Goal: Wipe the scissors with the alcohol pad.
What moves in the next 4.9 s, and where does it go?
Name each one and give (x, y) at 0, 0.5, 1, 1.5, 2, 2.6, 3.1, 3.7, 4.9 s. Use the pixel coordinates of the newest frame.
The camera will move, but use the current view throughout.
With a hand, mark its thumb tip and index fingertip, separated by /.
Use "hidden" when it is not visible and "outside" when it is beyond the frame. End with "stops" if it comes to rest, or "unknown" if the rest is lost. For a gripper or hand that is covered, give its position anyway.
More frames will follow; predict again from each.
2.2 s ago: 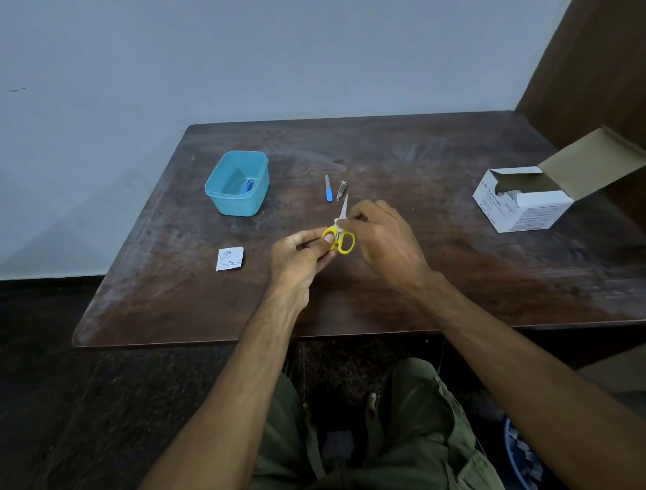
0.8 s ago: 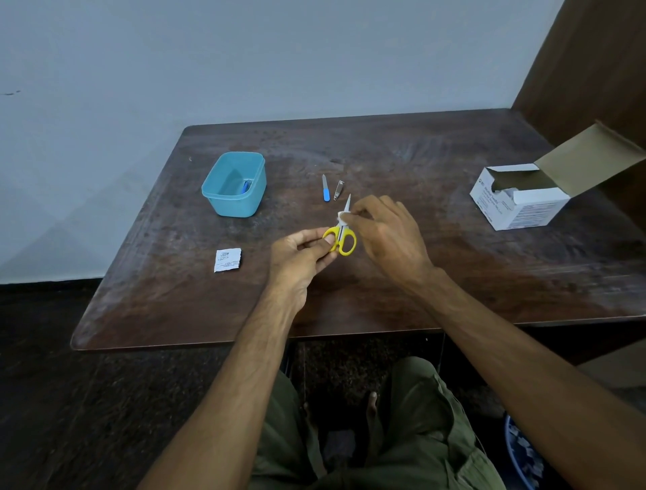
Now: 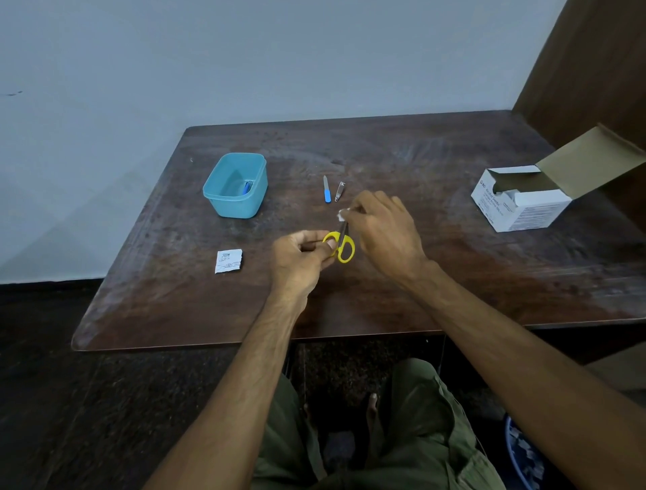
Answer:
yellow-handled scissors: (342, 236) (342, 238) (344, 235) (348, 232) (342, 231) (335, 236) (332, 230) (329, 229) (323, 229)
white alcohol pad: (342, 215) (342, 218) (349, 202) (354, 201) (343, 220) (331, 225) (320, 239) hidden (323, 209)
left hand: (332, 243)/(331, 235) (332, 245)/(332, 238) (334, 243)/(332, 237) (338, 242)/(338, 236) (333, 240)/(332, 235) (337, 242)/(332, 231) (334, 249)/(329, 231) (321, 239)/(321, 227) (311, 231)/(313, 223)
right hand: (358, 225)/(349, 222) (359, 231)/(350, 229) (370, 212)/(352, 201) (360, 204)/(352, 198) (354, 226)/(341, 218) (342, 247)/(335, 232) (339, 244)/(326, 245) (339, 242)/(329, 234) (340, 232)/(332, 226)

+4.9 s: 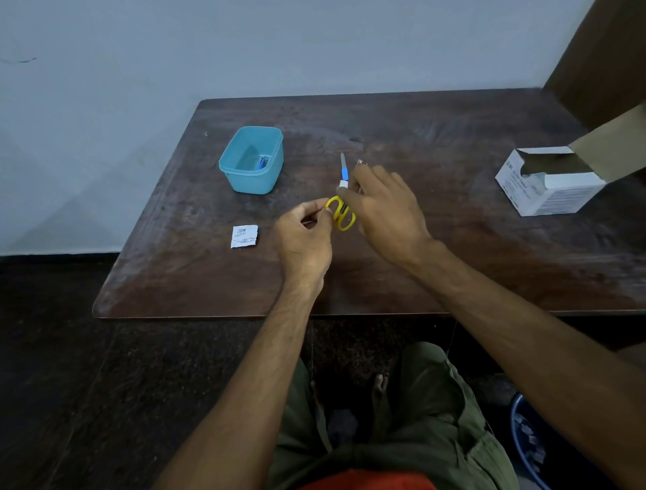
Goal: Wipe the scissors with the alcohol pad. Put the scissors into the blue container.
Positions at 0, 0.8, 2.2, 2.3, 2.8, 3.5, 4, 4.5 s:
yellow-handled scissors: (343, 206) (350, 201) (334, 198) (329, 196) (250, 145) (258, 165) stops
white alcohol pad: (343, 185) (356, 197) (347, 203) (343, 201) (332, 191) (337, 206) (345, 203) (374, 194)
left hand: (330, 207)/(333, 199) (341, 219)/(340, 214) (324, 208)/(320, 202) (321, 209)/(316, 199) (246, 146)/(240, 139) (257, 167)/(244, 154) (263, 141)/(260, 141) (346, 177)/(343, 177)
right hand: (360, 209)/(352, 203) (365, 202)/(356, 195) (347, 204)/(348, 204) (343, 202)/(343, 202) (333, 185)/(334, 189) (338, 201)/(339, 203) (347, 198)/(347, 200) (377, 193)/(377, 192)

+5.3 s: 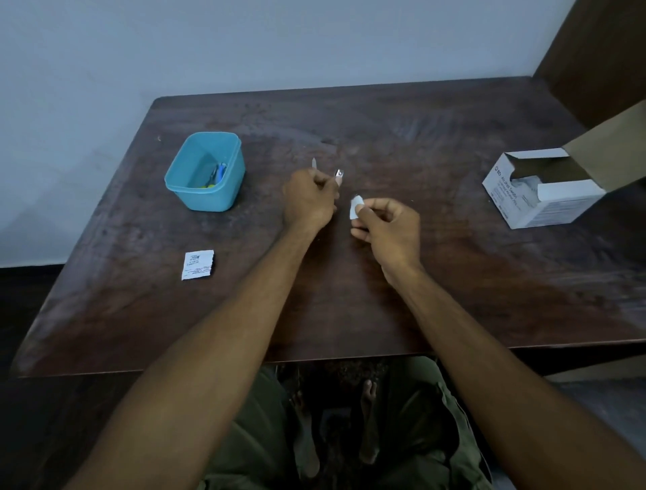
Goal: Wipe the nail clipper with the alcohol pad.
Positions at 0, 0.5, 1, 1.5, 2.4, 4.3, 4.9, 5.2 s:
white alcohol pad: (356, 207) (333, 214) (322, 226) (321, 229) (316, 212) (315, 215) (306, 221) (315, 204)
metal nail clipper: (338, 180) (329, 223) (325, 224) (325, 224) (313, 225) stops
left hand: (336, 176)/(338, 190) (327, 229)/(329, 233) (324, 236)/(325, 235) (322, 237)/(324, 233) (309, 234)/(311, 229) stops
right hand: (360, 204)/(360, 204) (346, 218)/(335, 208) (345, 238)/(331, 233) (343, 246)/(329, 240) (326, 219)/(316, 203) (313, 226)/(320, 222) (319, 235)/(313, 225) (319, 209)/(322, 204)

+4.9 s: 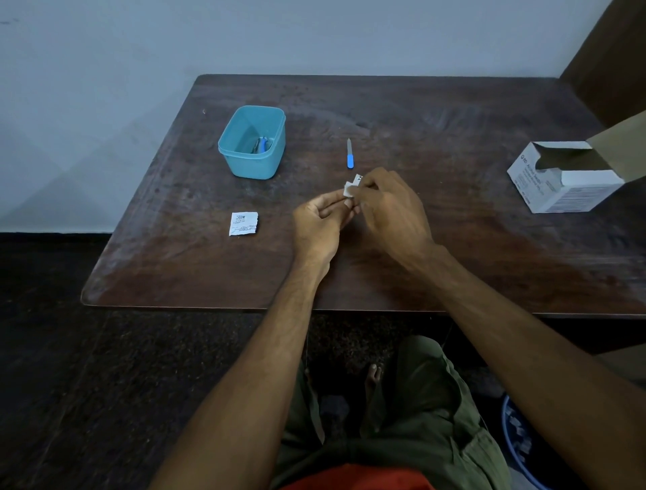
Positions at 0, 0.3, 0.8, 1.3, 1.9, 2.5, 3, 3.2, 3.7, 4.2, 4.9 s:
white alcohol pad: (348, 189) (358, 174) (361, 171) (381, 165) (362, 171) (343, 191) (351, 182) (343, 190) (346, 190) (353, 180) (355, 172)
right hand: (359, 202)/(354, 193) (361, 178)/(362, 175) (382, 181)/(371, 176) (383, 167)/(379, 160) (362, 175)/(360, 172) (351, 199)/(346, 194) (359, 195)/(355, 184) (358, 200)/(352, 197) (359, 196)/(355, 190) (359, 184)/(360, 174) (357, 176)/(351, 171)

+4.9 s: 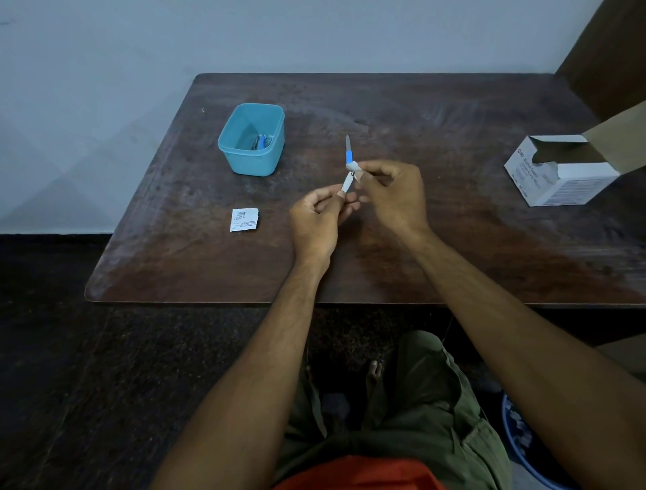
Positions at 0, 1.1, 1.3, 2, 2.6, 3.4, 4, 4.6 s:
white alcohol pad: (354, 167) (343, 176) (339, 171) (338, 191) (340, 185) (366, 170) (352, 177) (383, 173)
metal nail clipper: (348, 182) (343, 186) (340, 183) (337, 180) (339, 179) (355, 191) stops
left hand: (340, 194)/(343, 188) (341, 193)/(351, 194) (341, 193)/(351, 195) (337, 197)/(348, 194) (341, 194)/(350, 192) (353, 200)/(355, 204) stops
right hand: (357, 171)/(351, 166) (355, 179)/(344, 177) (350, 175)/(343, 179) (354, 197)/(341, 195) (355, 191)/(342, 187) (383, 169)/(370, 162) (362, 186)/(356, 178) (388, 175)/(381, 167)

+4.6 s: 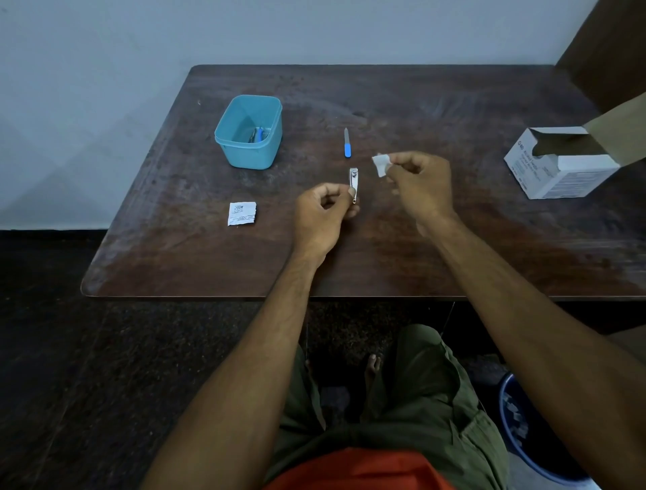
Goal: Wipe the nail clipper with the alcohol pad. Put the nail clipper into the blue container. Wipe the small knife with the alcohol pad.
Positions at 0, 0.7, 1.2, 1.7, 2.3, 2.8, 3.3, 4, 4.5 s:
white alcohol pad: (382, 165) (360, 191) (362, 188) (361, 188) (329, 170) (330, 171) (331, 172) (371, 166) (375, 167)
metal nail clipper: (353, 184) (354, 184) (357, 186) (348, 182) (244, 103) hidden hidden (256, 135) (256, 135)
left hand: (351, 191)/(353, 193) (352, 194)/(354, 194) (352, 194)/(354, 196) (345, 189)/(349, 191) (229, 107)/(227, 111) (245, 124)/(234, 106) (249, 122)/(238, 108) (360, 141)/(338, 137) (345, 147)/(337, 149)
right hand: (387, 167)/(380, 159) (359, 188)/(355, 187) (365, 185)/(358, 185) (363, 182)/(361, 186) (331, 165)/(329, 174) (330, 162)/(329, 172) (332, 163)/(331, 169) (376, 162)/(372, 163) (379, 163)/(376, 165)

